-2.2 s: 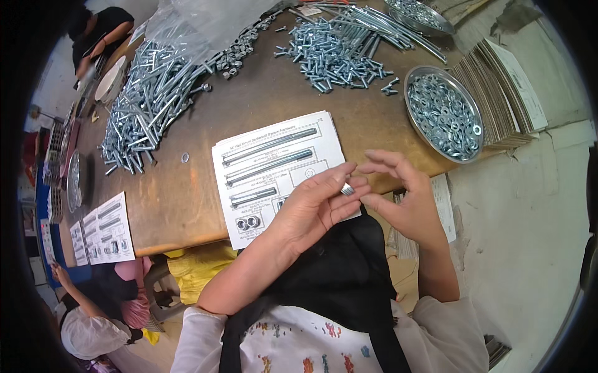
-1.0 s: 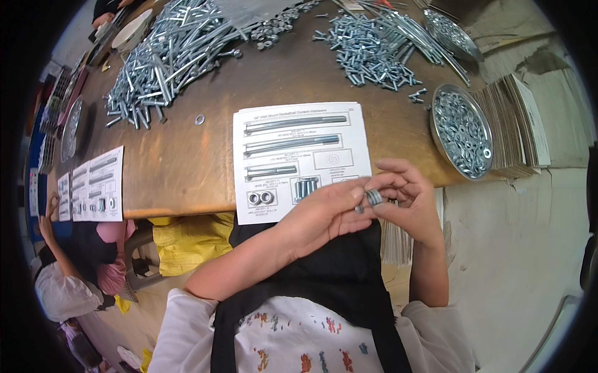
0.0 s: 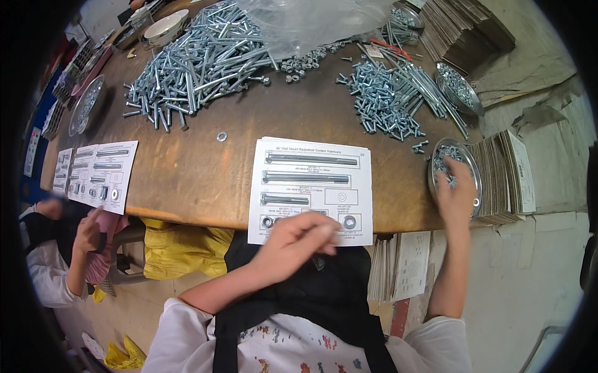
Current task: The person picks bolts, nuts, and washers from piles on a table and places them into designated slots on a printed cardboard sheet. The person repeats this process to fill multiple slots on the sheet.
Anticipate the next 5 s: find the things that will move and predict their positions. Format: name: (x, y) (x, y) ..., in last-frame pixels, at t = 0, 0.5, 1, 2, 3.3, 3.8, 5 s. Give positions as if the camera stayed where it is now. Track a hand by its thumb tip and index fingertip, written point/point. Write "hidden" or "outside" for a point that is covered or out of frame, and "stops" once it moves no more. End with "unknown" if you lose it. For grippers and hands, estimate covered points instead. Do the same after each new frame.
printed cardboard sheet: (311, 191) (311, 196) (239, 197) (194, 187) (123, 180) stops
stack of washers: (349, 222) (348, 231) (270, 230) (219, 204) hidden (128, 200) (128, 200)
long steel bolt: (312, 160) (317, 164) (243, 161) (186, 155) (124, 155) stops
medium steel bolt: (306, 177) (310, 181) (237, 179) (184, 174) (118, 169) stops
short steel bolt: (285, 200) (287, 200) (213, 201) (171, 197) (107, 182) stops
steel lock nut: (267, 222) (267, 220) (194, 219) (161, 217) hidden hidden (100, 195)
steel lock nut: (279, 222) (278, 222) (204, 221) (169, 216) hidden hidden (104, 196)
set of four small bolts: (315, 223) (314, 225) (243, 223) (199, 208) hidden (114, 197) (114, 197)
long steel bolt: hidden hidden hidden hidden hidden (411, 99) (314, 155)
left hand: (325, 228)/(336, 228) (250, 237)/(251, 234) (188, 230)/(190, 230) (161, 231)/(165, 230) (117, 195)/(120, 190) (227, 159)/(235, 159) (269, 163)/(271, 154)
right hand: (439, 174)/(439, 163) (377, 160)/(378, 158) (312, 153)/(309, 151) (239, 130)/(237, 130) (411, 104)/(413, 106) (410, 103)/(412, 108) (358, 167)/(360, 158)

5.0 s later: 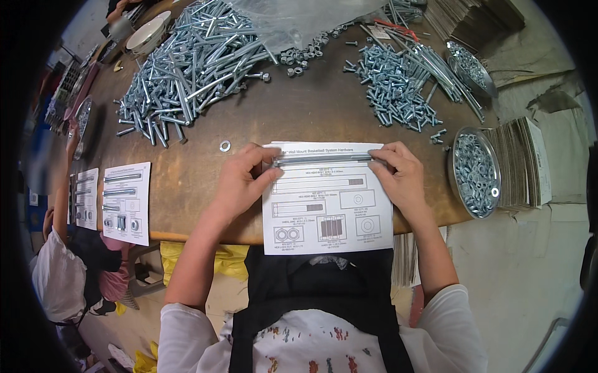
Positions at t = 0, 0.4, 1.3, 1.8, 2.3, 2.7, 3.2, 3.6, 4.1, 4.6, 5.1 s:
short steel bolt: hidden hidden hidden hidden (175, 133) (246, 183) (294, 207) stops
steel lock nut: hidden hidden hidden hidden hidden hidden hidden hidden (286, 72) (283, 81) (279, 239)
steel lock nut: hidden hidden hidden hidden hidden hidden hidden hidden (295, 69) (309, 75) (288, 240)
left hand: (275, 172)/(276, 161) (219, 133)/(211, 123) (270, 190)/(280, 177) (269, 196)/(267, 183) (188, 143)/(180, 137) (228, 203)/(227, 200) (273, 217)/(272, 208) (275, 219)/(268, 208) (286, 104)/(287, 93) (286, 85)/(286, 73) (279, 245)/(275, 211)
right hand: (373, 165)/(374, 155) (389, 166)/(392, 148) (366, 180)/(361, 165) (357, 186)/(355, 179) (365, 184)/(363, 169) (384, 185)/(382, 175) (318, 213)/(316, 205) (324, 213)/(321, 199) (332, 91)/(328, 80) (314, 77)/(312, 71) (297, 240)/(293, 232)

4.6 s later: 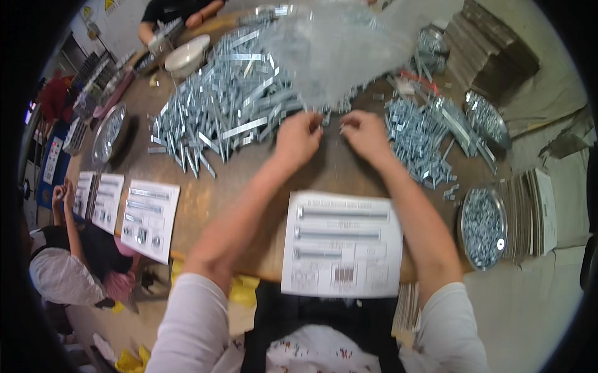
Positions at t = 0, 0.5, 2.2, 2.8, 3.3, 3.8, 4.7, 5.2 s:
steel lock nut: (318, 130) (297, 280) stops
steel lock nut: (343, 128) (305, 282) (308, 277) stops
small steel bolt: hidden hidden (421, 210) (386, 240) (347, 270) (348, 270) (351, 268) (345, 273)
small steel bolt: hidden hidden (387, 176) (367, 220) (341, 270) (343, 269) (348, 268) (341, 273)
small steel bolt: hidden hidden hidden hidden (427, 214) (347, 272) (344, 271) (336, 271)
small steel bolt: hidden hidden hidden hidden (401, 173) (341, 273) (341, 271) (332, 271)
left hand: (320, 134)/(321, 121) (297, 283)/(299, 254) (389, 189)/(388, 178) (342, 286)/(357, 263) (397, 182)/(397, 175) (337, 279)/(332, 274) (343, 282)/(343, 263) (334, 283)/(335, 262)
right hand: (347, 130)/(345, 123) (315, 281)/(312, 274) (433, 216)/(436, 210) (359, 272)/(361, 268) (426, 219)/(429, 211) (351, 264)/(352, 260) (359, 267)/(357, 262) (362, 268)/(361, 255)

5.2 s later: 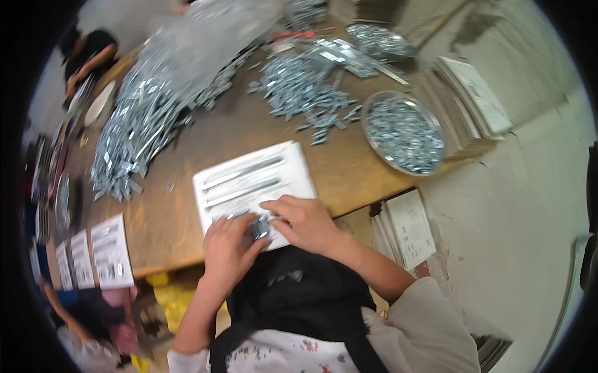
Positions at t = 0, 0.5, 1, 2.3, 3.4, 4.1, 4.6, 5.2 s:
printed cardboard sheet: (256, 199) (256, 199) (256, 199) (256, 199) (239, 217) (164, 236) (153, 240) (144, 241)
long steel bolt: (242, 174) (242, 174) (242, 174) (242, 174) (222, 187) (145, 212) (137, 216) (128, 217)
medium steel bolt: (243, 193) (243, 193) (243, 193) (243, 193) (227, 207) (149, 227) (139, 231) (132, 233)
short steel bolt: (233, 216) (233, 216) (233, 216) (233, 216) (210, 232) (140, 249) (130, 250) (125, 250)
steel lock nut: (223, 245) (223, 245) (223, 245) (223, 245) (198, 258) (134, 270) (125, 270) (120, 267)
steel lock nut: (232, 242) (232, 242) (232, 242) (232, 242) (208, 257) (138, 268) (129, 269) (124, 266)
small steel bolt: (265, 227) (270, 222) (270, 222) (270, 222) (255, 241) (168, 252) (155, 258) (143, 260)
small steel bolt: (262, 228) (264, 224) (264, 224) (264, 224) (249, 243) (165, 254) (153, 259) (141, 261)
small steel bolt: (258, 228) (259, 226) (259, 226) (259, 226) (243, 245) (162, 256) (150, 261) (138, 262)
small steel bolt: (254, 229) (254, 227) (254, 227) (254, 227) (238, 247) (160, 257) (148, 263) (136, 262)
stack of washers: hidden (393, 135) (358, 144) (294, 217) (269, 242) (182, 247) (172, 252) (159, 258)
left hand: (263, 242)/(253, 220) (273, 245)/(270, 230) (303, 180)/(315, 172) (336, 275)/(357, 274) (208, 265)/(209, 262) (150, 275)/(155, 273) (140, 277)/(145, 277) (153, 293)/(161, 291)
right hand: (281, 217)/(273, 203) (391, 140)/(396, 138) (369, 155)/(366, 146) (311, 221)/(290, 195) (295, 152)/(296, 155) (194, 171)/(196, 174) (182, 182)/(182, 184) (250, 105)/(248, 95)

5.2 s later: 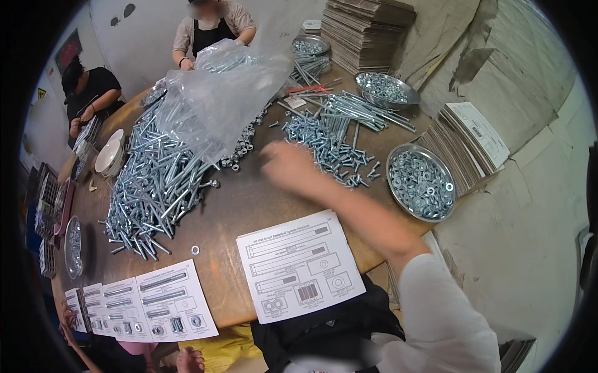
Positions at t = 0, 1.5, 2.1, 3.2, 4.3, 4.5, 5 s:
long steel bolt: hidden (275, 239) (288, 237) stops
medium steel bolt: hidden hidden (185, 194) (300, 250) (291, 254) stops
left hand: (183, 347)/(191, 345) (260, 258)/(250, 243) (178, 224)/(171, 225) (235, 265)/(230, 256) (272, 293)/(261, 281) (271, 291)/(262, 280) (253, 277)/(247, 265)
right hand: (275, 168)/(270, 157) (299, 234)/(294, 222) (360, 208)/(358, 205) (334, 244)/(329, 234) (305, 278)/(300, 271) (302, 278)/(295, 272) (328, 245)/(324, 233)

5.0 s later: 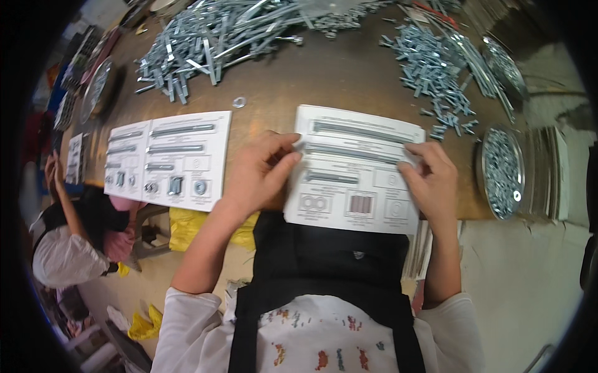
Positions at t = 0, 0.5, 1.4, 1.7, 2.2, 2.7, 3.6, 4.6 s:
small steel bolt: hidden hidden (372, 177) (371, 187) (367, 203) (367, 203) (358, 203) (353, 199)
small steel bolt: hidden hidden (407, 186) (396, 193) (376, 205) (376, 205) (362, 203) (358, 200)
small steel bolt: hidden hidden hidden hidden (431, 120) (417, 121) (364, 201) (363, 200)
small steel bolt: hidden hidden hidden hidden (440, 129) (432, 135) (368, 202) (369, 201)
left hand: (298, 160)/(297, 143) (304, 155)/(302, 144) (367, 184)/(367, 171) (377, 197)/(367, 182) (425, 132)/(426, 124) (417, 129)/(409, 120) (356, 218)/(370, 184) (264, 145)/(265, 127)
right hand: (398, 166)/(402, 152) (409, 165)/(411, 156) (413, 185)/(415, 176) (406, 177)/(406, 163) (441, 132)/(447, 128) (439, 145)/(441, 135) (375, 199)/(372, 194) (421, 175)/(419, 163)

